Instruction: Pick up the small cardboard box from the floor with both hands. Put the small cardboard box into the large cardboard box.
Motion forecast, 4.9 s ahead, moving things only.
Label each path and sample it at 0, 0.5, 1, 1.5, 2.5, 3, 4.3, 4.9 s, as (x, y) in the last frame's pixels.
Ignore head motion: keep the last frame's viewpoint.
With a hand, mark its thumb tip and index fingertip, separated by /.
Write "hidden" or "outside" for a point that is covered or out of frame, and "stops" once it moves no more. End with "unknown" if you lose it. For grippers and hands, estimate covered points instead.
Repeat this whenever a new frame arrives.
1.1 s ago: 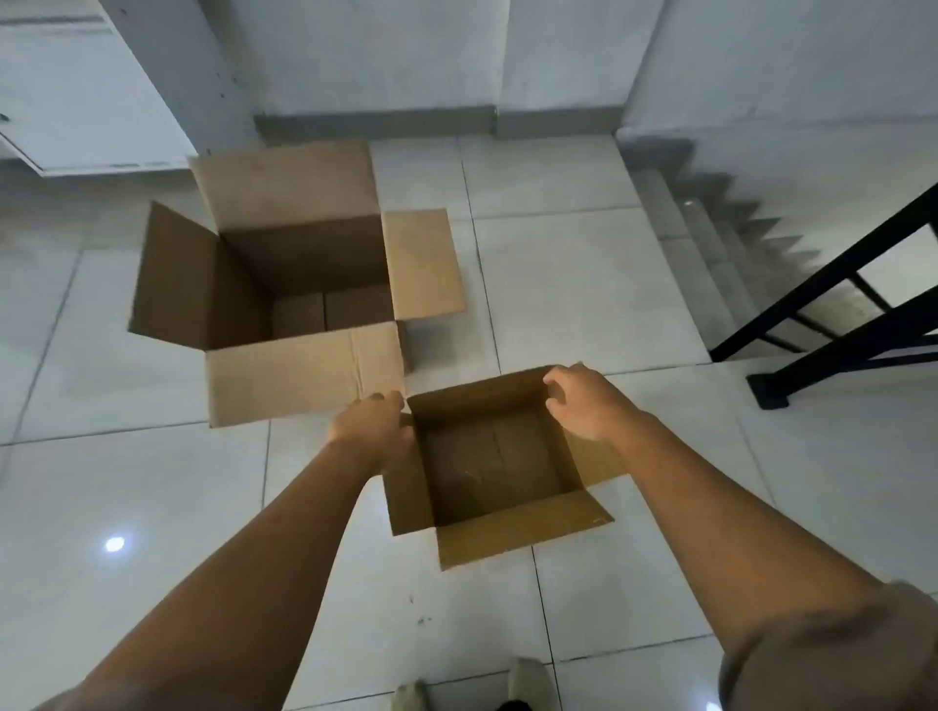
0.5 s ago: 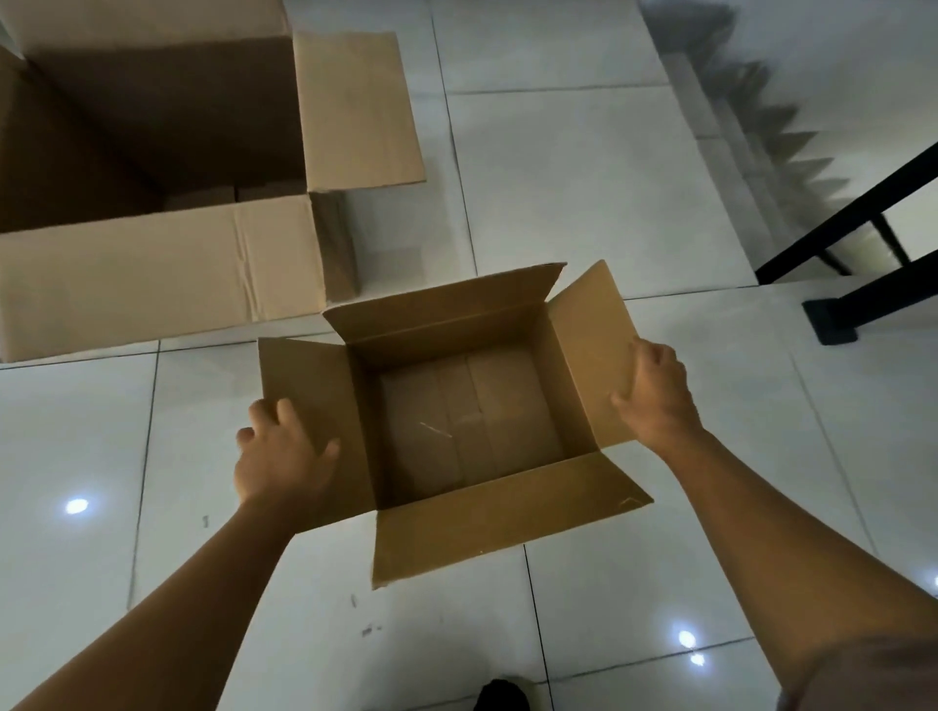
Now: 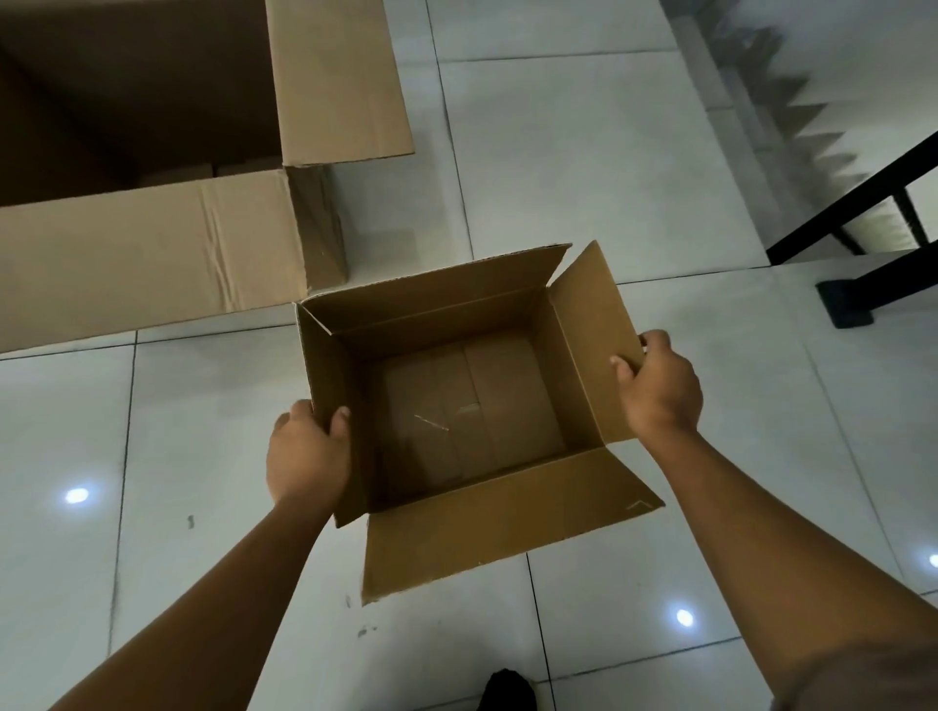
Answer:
small cardboard box: (469, 413) (505, 414) (668, 133) outside outside outside (82, 100) (71, 94)
left hand: (338, 408)/(313, 407) (357, 385)/(348, 394) outside/(351, 84) outside outside outside outside (16, 171)/(29, 181)
right hand: (621, 356)/(647, 340) (677, 368)/(689, 369) outside outside outside outside (265, 85)/(269, 84) (160, 143)/(213, 130)

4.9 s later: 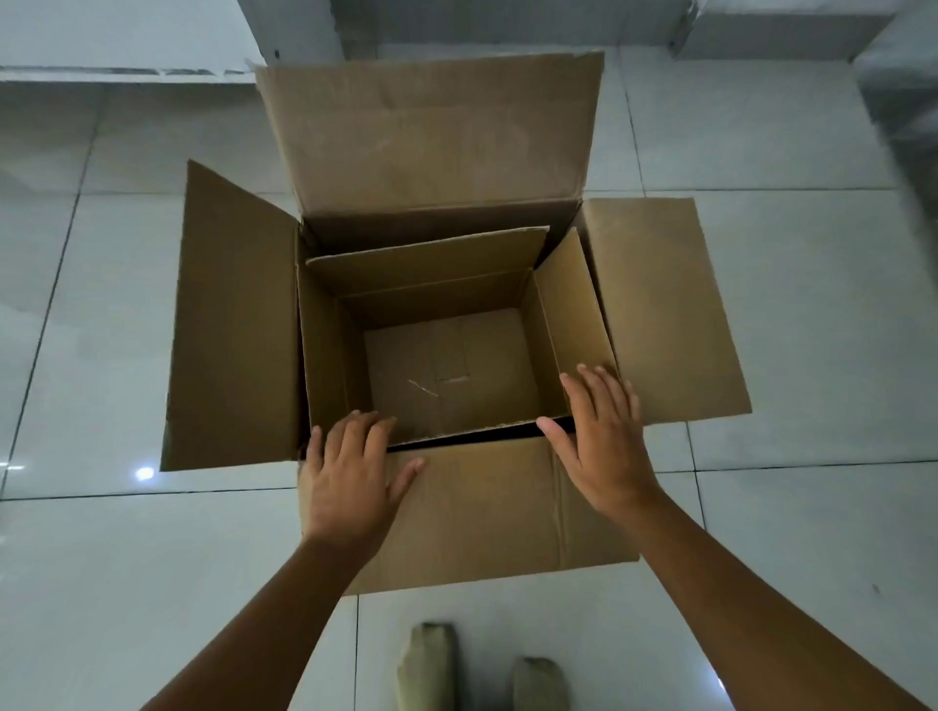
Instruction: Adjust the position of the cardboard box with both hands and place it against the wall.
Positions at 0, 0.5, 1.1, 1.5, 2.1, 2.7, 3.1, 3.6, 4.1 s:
small cardboard box: (447, 349) (457, 352) (472, 293) (478, 211) (480, 94) (461, 34) (426, 9) outside outside
large cardboard box: (451, 337) (456, 335) (470, 284) (478, 204) (483, 104) (464, 56) (431, 31) (423, 20) (421, 13)
left hand: (423, 454)/(390, 423) (415, 469)/(377, 439) (434, 393)/(392, 369) (433, 293)/(405, 274) (434, 166)/(410, 150) (418, 108)/(396, 90) (383, 84)/(361, 68) (379, 66)/(346, 57) (379, 52)/(343, 46)
right hand: (540, 418)/(564, 381) (558, 453)/(579, 420) (565, 385)/(592, 358) (564, 309)/(593, 287) (553, 179)/(581, 158) (532, 114)/(557, 88) (499, 84)/(521, 59) (482, 72)/(503, 44) (481, 64)/(500, 36)

